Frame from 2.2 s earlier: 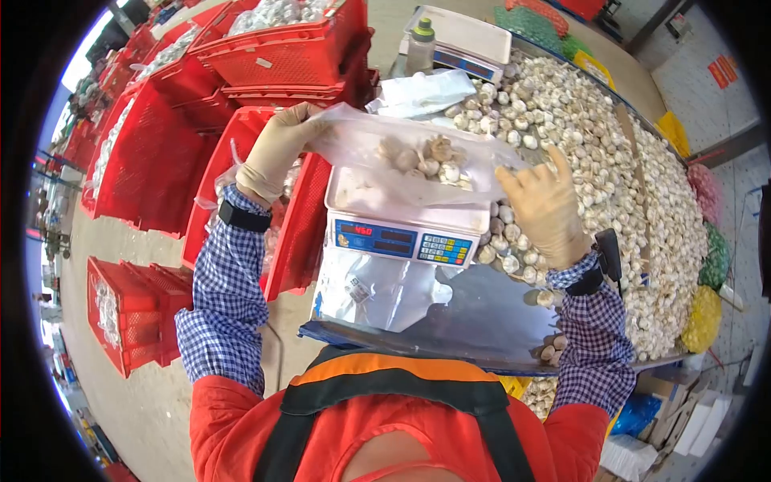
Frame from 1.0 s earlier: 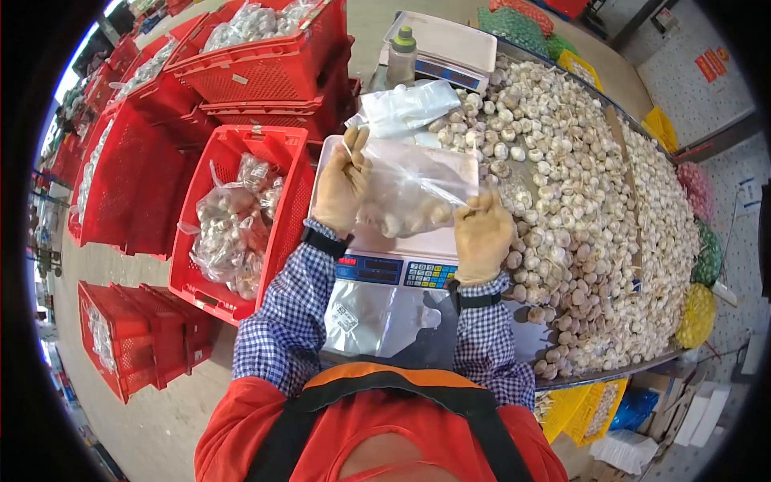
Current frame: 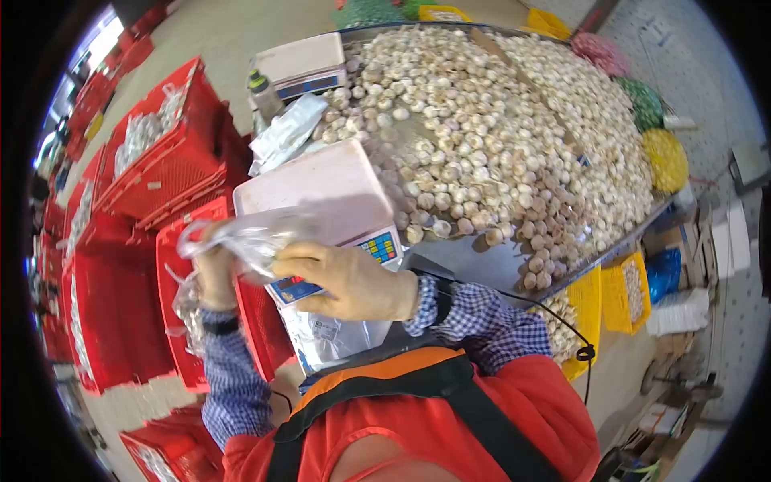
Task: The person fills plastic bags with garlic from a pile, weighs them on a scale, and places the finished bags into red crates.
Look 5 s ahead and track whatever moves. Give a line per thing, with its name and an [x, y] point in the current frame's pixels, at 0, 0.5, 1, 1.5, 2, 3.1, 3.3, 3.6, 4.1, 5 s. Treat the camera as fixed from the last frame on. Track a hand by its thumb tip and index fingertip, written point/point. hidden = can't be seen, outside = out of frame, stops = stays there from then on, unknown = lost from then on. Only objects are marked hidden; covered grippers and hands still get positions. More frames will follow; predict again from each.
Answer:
clear plastic bag of garlic: hidden [356, 310] [354, 316] [351, 326] [393, 311] [464, 275] [477, 256] [489, 201] [486, 198] [319, 195]
left hand: [227, 237]/[229, 225] [339, 315]/[327, 308] [335, 326]/[332, 325] [337, 340]/[333, 334] [401, 319]/[386, 303] [422, 275]/[421, 261] [435, 251]/[438, 237] [472, 171]/[472, 168] [445, 177]/[446, 171] [260, 217]/[255, 206]
right hand: [301, 295]/[292, 273] [378, 307]/[380, 305] [381, 302]/[383, 300] [363, 301]/[364, 308] [397, 308]/[404, 306] [505, 274]/[503, 263] [506, 250]/[507, 242] [520, 189]/[513, 184] [531, 186]/[519, 182] [450, 210]/[456, 182]

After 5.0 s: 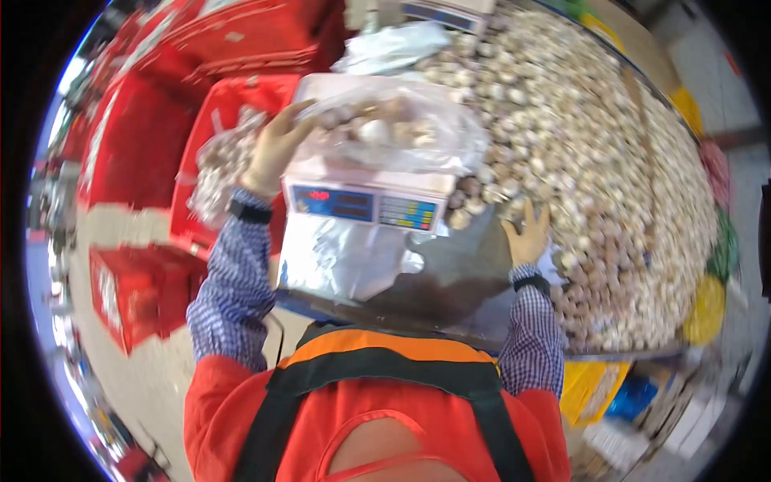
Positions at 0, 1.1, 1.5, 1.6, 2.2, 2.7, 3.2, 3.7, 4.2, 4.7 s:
clear plastic bag of garlic: [388, 129] [365, 118] [374, 115] [368, 117] [351, 117] [366, 116] [382, 116] [382, 136] [354, 130] hidden
garlic bulb: hidden [545, 156] [514, 147] [498, 142] hidden hidden hidden hidden hidden hidden
left hand: [312, 119]/[313, 105] [291, 105]/[268, 93] [318, 118]/[301, 105] [303, 119]/[293, 111] [222, 84]/[251, 68] [320, 50]/[342, 26] [357, 36]/[370, 46] [389, 133]/[412, 115] [253, 65]/[277, 54] [280, 198]/[285, 186]
right hand: [508, 220]/[530, 198] [530, 164]/[540, 147] [498, 153]/[511, 136] [485, 150]/[498, 129] [453, 133]/[478, 109] [450, 28]/[444, 42] [437, 115]/[424, 116] [398, 112]/[387, 84] [412, 177]/[406, 155] [409, 264]/[410, 258]

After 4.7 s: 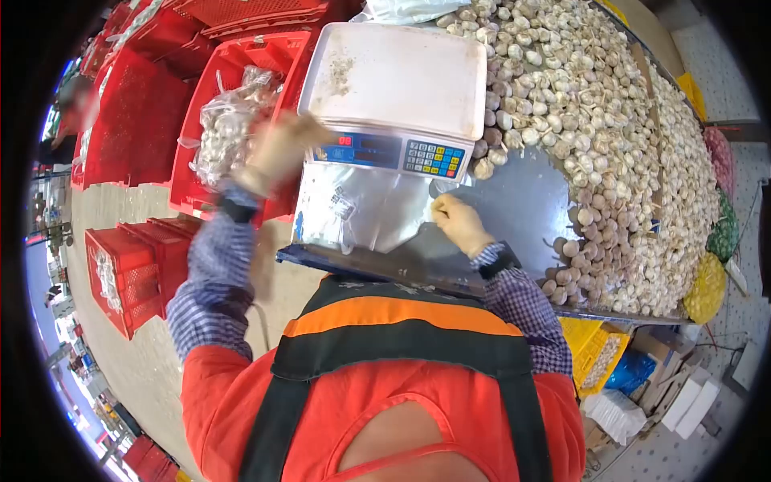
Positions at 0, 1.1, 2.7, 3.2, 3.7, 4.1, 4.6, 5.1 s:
clear plastic bag of garlic: [398, 211] [407, 214] [516, 240] [585, 203] [614, 192] [560, 84] [416, 61] [398, 59]
left hand: [305, 137]/[309, 127] [426, 231]/[418, 210] [491, 209]/[494, 201] [583, 167]/[590, 164] [616, 151]/[617, 151] outside [327, 52]/[336, 42] [315, 52]/[318, 46]
right hand: [435, 212]/[435, 207] [421, 211]/[423, 219] [540, 262]/[546, 253] [615, 222]/[611, 210] [632, 221]/[633, 209] [618, 108]/[610, 89] [479, 163]/[489, 141] [491, 106]/[495, 94]

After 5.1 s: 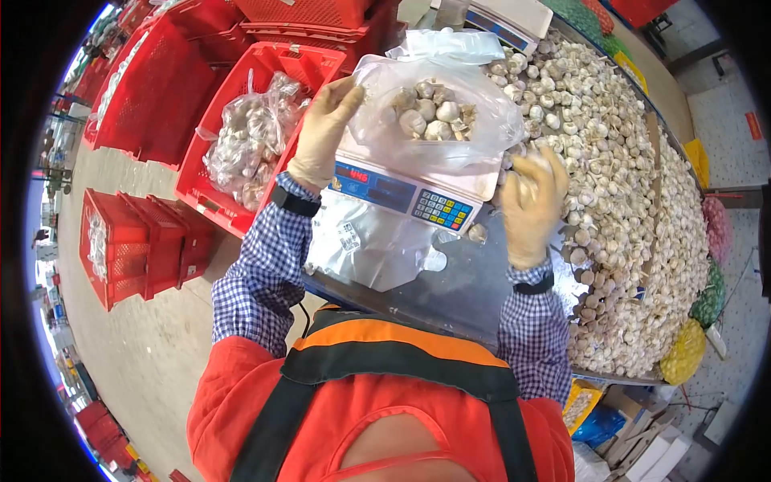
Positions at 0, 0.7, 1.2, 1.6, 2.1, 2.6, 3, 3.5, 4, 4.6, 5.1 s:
clear plastic bag of garlic: [434, 117] [420, 106] [407, 117] [434, 141] [400, 303] [393, 268] [392, 278] [376, 288] [249, 149] [249, 149] hidden
clear plastic bag of garlic: hidden hidden hidden hidden hidden hidden hidden hidden [395, 251] [389, 251] [417, 260]
left hand: [356, 90]/[358, 82] [341, 85]/[318, 69] [380, 53]/[385, 61] [336, 42]/[391, 31] [428, 298]/[433, 280] [338, 220]/[347, 209] [395, 253]/[402, 254] [373, 261]/[387, 242] [313, 198]/[306, 192] [380, 239]/[377, 236] [437, 264]/[434, 247]
right hand: [508, 176]/[515, 166] [521, 211]/[511, 196] [456, 141]/[452, 111] [584, 164]/[576, 144] [423, 271]/[420, 248] [458, 293]/[446, 287] [421, 259]/[410, 249] [372, 277]/[369, 273] [427, 255]/[429, 254] [422, 242]/[418, 249] [434, 248]/[434, 254]

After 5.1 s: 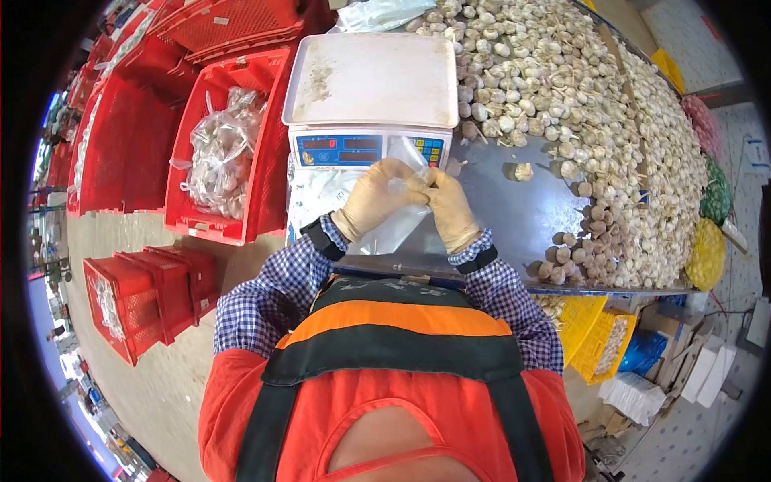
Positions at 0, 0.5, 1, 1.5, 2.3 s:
clear plastic bag of garlic: [398, 199] [492, 210] [509, 216] [536, 139] [558, 135]
left hand: [418, 197]/[410, 181] [485, 209]/[497, 154] [452, 187]/[465, 182] [517, 93]/[515, 89] [513, 76]/[515, 84]
right hand: [411, 183]/[414, 190] [524, 192]/[521, 189] [553, 236]/[550, 228] [567, 145]/[562, 137] [609, 149]/[597, 142]

